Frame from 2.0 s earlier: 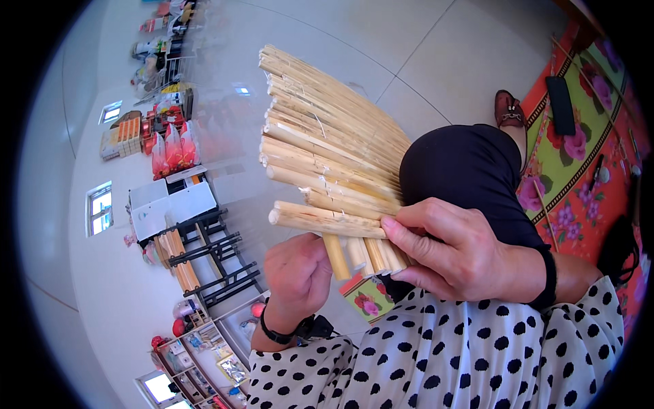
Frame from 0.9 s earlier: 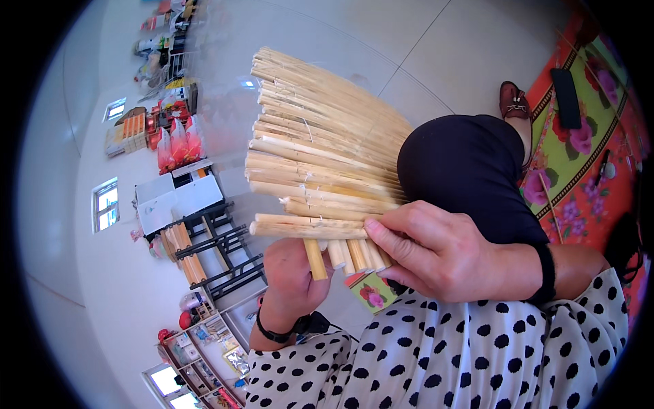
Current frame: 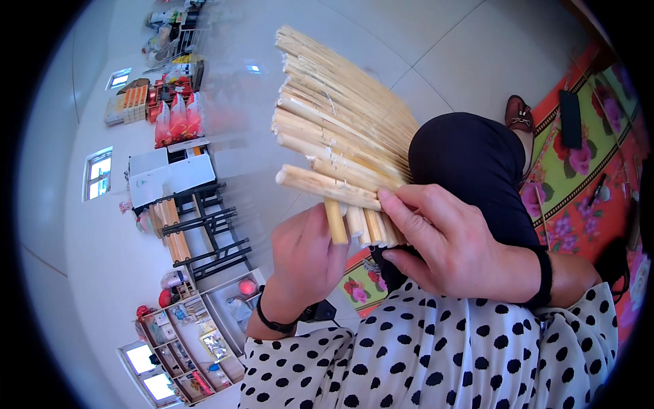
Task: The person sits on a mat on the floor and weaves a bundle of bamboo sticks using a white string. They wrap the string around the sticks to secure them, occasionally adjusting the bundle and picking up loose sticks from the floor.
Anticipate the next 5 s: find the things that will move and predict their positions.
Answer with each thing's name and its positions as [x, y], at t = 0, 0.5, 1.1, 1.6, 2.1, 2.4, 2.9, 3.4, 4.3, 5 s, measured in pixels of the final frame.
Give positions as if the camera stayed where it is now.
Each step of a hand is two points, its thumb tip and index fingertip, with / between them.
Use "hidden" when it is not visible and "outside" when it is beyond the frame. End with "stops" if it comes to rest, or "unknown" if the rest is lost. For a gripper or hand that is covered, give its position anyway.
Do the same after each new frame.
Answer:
woven bamboo stick panel: [345, 135] [345, 125] [350, 126] [354, 124] [352, 122] [353, 119] [322, 135] [306, 110] [353, 57] [349, 68]
white string: hidden [366, 241] [369, 244] hidden hidden hidden [321, 220] [321, 220] [300, 82] [297, 128]
left hand: [343, 224]/[341, 209] [353, 209]/[349, 204] [358, 205]/[356, 196] [360, 195]/[365, 188] [364, 193]/[349, 179] [373, 191]/[352, 175] [310, 146]/[312, 97] [263, 56]/[260, 41] [273, 60]/[270, 59] [272, 120]/[267, 111]
right hand: [399, 252]/[389, 194] [405, 237]/[395, 187] [406, 229]/[402, 181] [406, 227]/[403, 183] [404, 223]/[403, 178] [408, 218]/[405, 175] [391, 196]/[373, 162] [387, 100]/[360, 54] [370, 101]/[358, 76] [362, 146]/[348, 121]

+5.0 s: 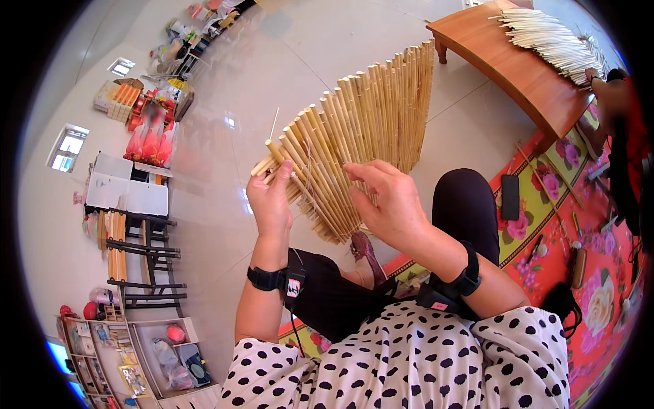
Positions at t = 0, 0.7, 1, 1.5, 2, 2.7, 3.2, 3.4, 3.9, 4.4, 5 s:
woven bamboo stick panel: [353, 138] [411, 111] [412, 137] [416, 181] [398, 175] [393, 181] [405, 193] [396, 188] [407, 193] [412, 181] [430, 164]
white string: [310, 169] [269, 261] [269, 261] [269, 261] [343, 264] [358, 201] [356, 255] [346, 256] [391, 256] [358, 248] [358, 248]
left hand: [287, 159]/[281, 152] [406, 175]/[396, 142] [441, 218]/[426, 179] [441, 300]/[444, 267] [407, 224]/[403, 218] [395, 249]/[389, 243] [337, 239]/[325, 236] [383, 234]/[366, 224] [355, 263]/[350, 259] [293, 221]/[292, 211] [335, 340]/[336, 342]
right hand: [357, 190]/[351, 171] [411, 118]/[419, 107] [433, 167]/[442, 141] [453, 232]/[473, 220] [432, 244]/[447, 220] [422, 257]/[430, 233] [428, 253]/[436, 232] [420, 254]/[427, 232] [434, 255]/[441, 232] [464, 249]/[469, 223] [498, 215]/[508, 190]

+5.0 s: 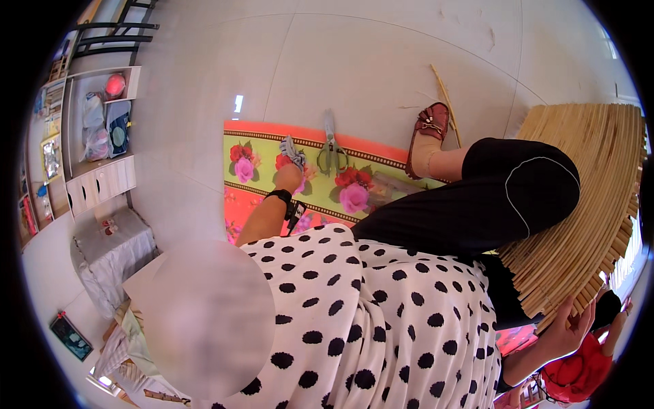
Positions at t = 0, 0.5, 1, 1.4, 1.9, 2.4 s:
woven bamboo stick panel: [588, 199] [586, 204] [595, 225] [599, 235] [612, 242] [613, 234]
white string: [508, 182] [508, 182] [508, 182] [508, 182] [534, 234] [567, 173]
blue striped cloth: [292, 153] [303, 145] [581, 207] hidden hidden hidden
left hand: [299, 173]/[296, 175] [299, 141]/[297, 142] [471, 83]/[481, 90] [600, 178]/[595, 184] [597, 243]/[591, 235] [556, 304]/[584, 284]
right hand: [575, 298]/[589, 296] [571, 301]/[587, 297] [563, 288]/[580, 285] [561, 289]/[584, 289] [550, 286]/[582, 279] [559, 290]/[560, 291]

